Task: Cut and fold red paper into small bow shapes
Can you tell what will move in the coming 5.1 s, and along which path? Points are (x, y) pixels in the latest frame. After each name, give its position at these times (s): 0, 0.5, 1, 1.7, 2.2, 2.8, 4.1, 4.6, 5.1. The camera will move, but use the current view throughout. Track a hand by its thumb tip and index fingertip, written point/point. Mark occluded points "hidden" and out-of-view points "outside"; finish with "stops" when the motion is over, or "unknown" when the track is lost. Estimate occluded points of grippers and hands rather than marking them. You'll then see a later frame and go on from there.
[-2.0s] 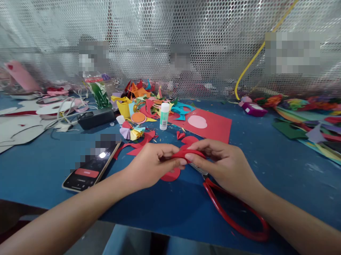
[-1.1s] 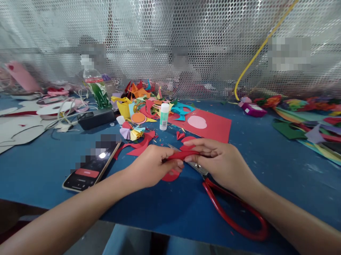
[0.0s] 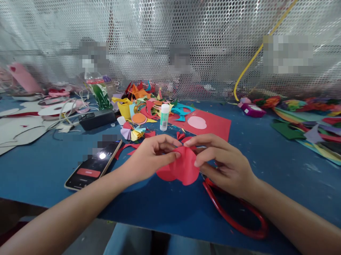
red paper circle: (185, 165) (180, 169) (180, 169) (180, 173) (180, 175) (181, 176) (182, 149) (180, 151) (183, 154)
left hand: (181, 153)/(182, 148) (175, 161)/(179, 157) (172, 161)/(175, 161) (172, 167)/(172, 174) (172, 168)/(173, 175) (171, 175)/(173, 179) (176, 155)/(181, 145) (177, 157)/(183, 150) (174, 156)/(180, 153)
right hand: (198, 159)/(197, 169) (181, 160)/(179, 155) (185, 161)/(181, 161) (186, 172)/(179, 174) (186, 173)/(179, 175) unknown

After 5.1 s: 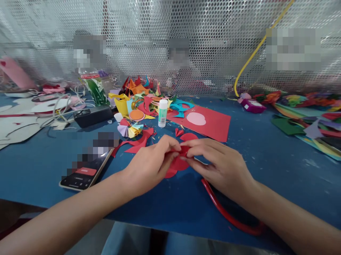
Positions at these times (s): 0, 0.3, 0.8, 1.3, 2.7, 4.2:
red paper circle: (181, 152) (175, 161) (173, 164) (176, 158) (179, 153) (191, 139)
red paper circle: (170, 172) (170, 172) (170, 172) (170, 172) (170, 172) (166, 165)
left hand: (172, 153)/(178, 151) (177, 161)/(181, 156) (176, 162)/(180, 168) (180, 151)/(180, 155) (179, 151)/(184, 146) (172, 167)/(168, 154)
right hand: (188, 155)/(186, 157) (185, 157)/(183, 149) (181, 159)/(184, 165) (182, 151)/(176, 150) (183, 153)/(180, 156) (201, 141)/(194, 138)

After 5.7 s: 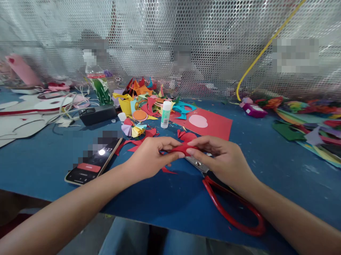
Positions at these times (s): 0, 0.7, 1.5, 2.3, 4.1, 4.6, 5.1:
red paper circle: (182, 148) (179, 158) (181, 150) (182, 152) (185, 150) (186, 141) (183, 144)
left hand: (184, 155)/(185, 152) (179, 165)/(177, 165) (179, 142)/(184, 153) (177, 152)/(177, 145) (182, 156)/(182, 163) (181, 137)/(189, 142) (184, 140)/(189, 144)
right hand: (188, 150)/(188, 148) (182, 163)/(177, 155) (191, 149)/(178, 138) (188, 159)/(184, 159) (185, 154)/(185, 139) (196, 144)/(186, 131) (197, 151)/(186, 139)

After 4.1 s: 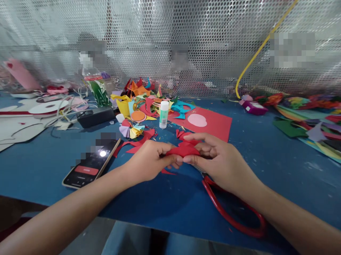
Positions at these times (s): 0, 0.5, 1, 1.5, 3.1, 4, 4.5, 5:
red paper circle: (183, 150) (183, 142) (180, 145) (185, 152) (179, 175) (178, 180) stops
left hand: (179, 157)/(180, 164) (177, 138)/(186, 143) (181, 140)/(186, 145) (176, 151)/(174, 142) (170, 168)/(174, 168) (169, 171)/(170, 177) (169, 175)/(161, 180) (166, 171)/(164, 174)
right hand: (183, 155)/(183, 140) (194, 145)/(183, 131) (195, 151)/(182, 139) (195, 153)/(190, 160) (185, 166)/(179, 167) (186, 178)/(181, 182) unknown

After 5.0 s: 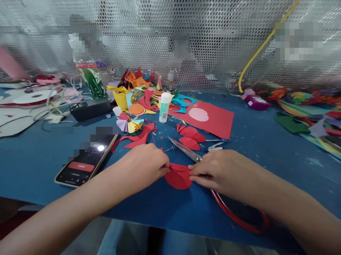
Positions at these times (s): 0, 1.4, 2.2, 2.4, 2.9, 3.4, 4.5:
red paper circle: (178, 176) (180, 146) (179, 157) (181, 163) (181, 154) (185, 149) (189, 151)
left hand: (167, 167)/(164, 170) (177, 153)/(185, 143) (179, 155)/(184, 151) (175, 154)/(189, 150) (184, 146)/(186, 143) (187, 152)/(188, 144) (183, 149)/(189, 148)
right hand: (192, 175)/(199, 181) (190, 151)/(188, 152) (189, 153)/(188, 156) (188, 157)/(186, 160) (185, 150)/(177, 150) (187, 148)/(184, 150) (192, 148)/(185, 151)

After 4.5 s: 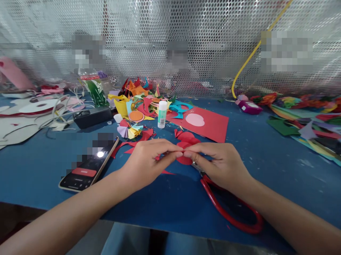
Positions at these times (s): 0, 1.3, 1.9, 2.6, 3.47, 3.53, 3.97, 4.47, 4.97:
red paper circle: (184, 155) (195, 129) (183, 126) (175, 156) (170, 194) stops
left hand: (178, 153)/(184, 152) (168, 155)/(166, 148) (174, 139)/(170, 122) (174, 158)/(175, 158) (167, 187)/(170, 190) (167, 187)/(169, 190) (168, 188)/(168, 191) (166, 192)/(166, 196) (168, 184)/(168, 187)
right hand: (186, 152)/(181, 155) (197, 130)/(192, 126) (183, 128)/(180, 124) (177, 160)/(177, 159) (177, 182)/(172, 186) (178, 183)/(173, 187) (181, 187)/(176, 189) (185, 186)/(183, 192) (179, 182)/(177, 185)

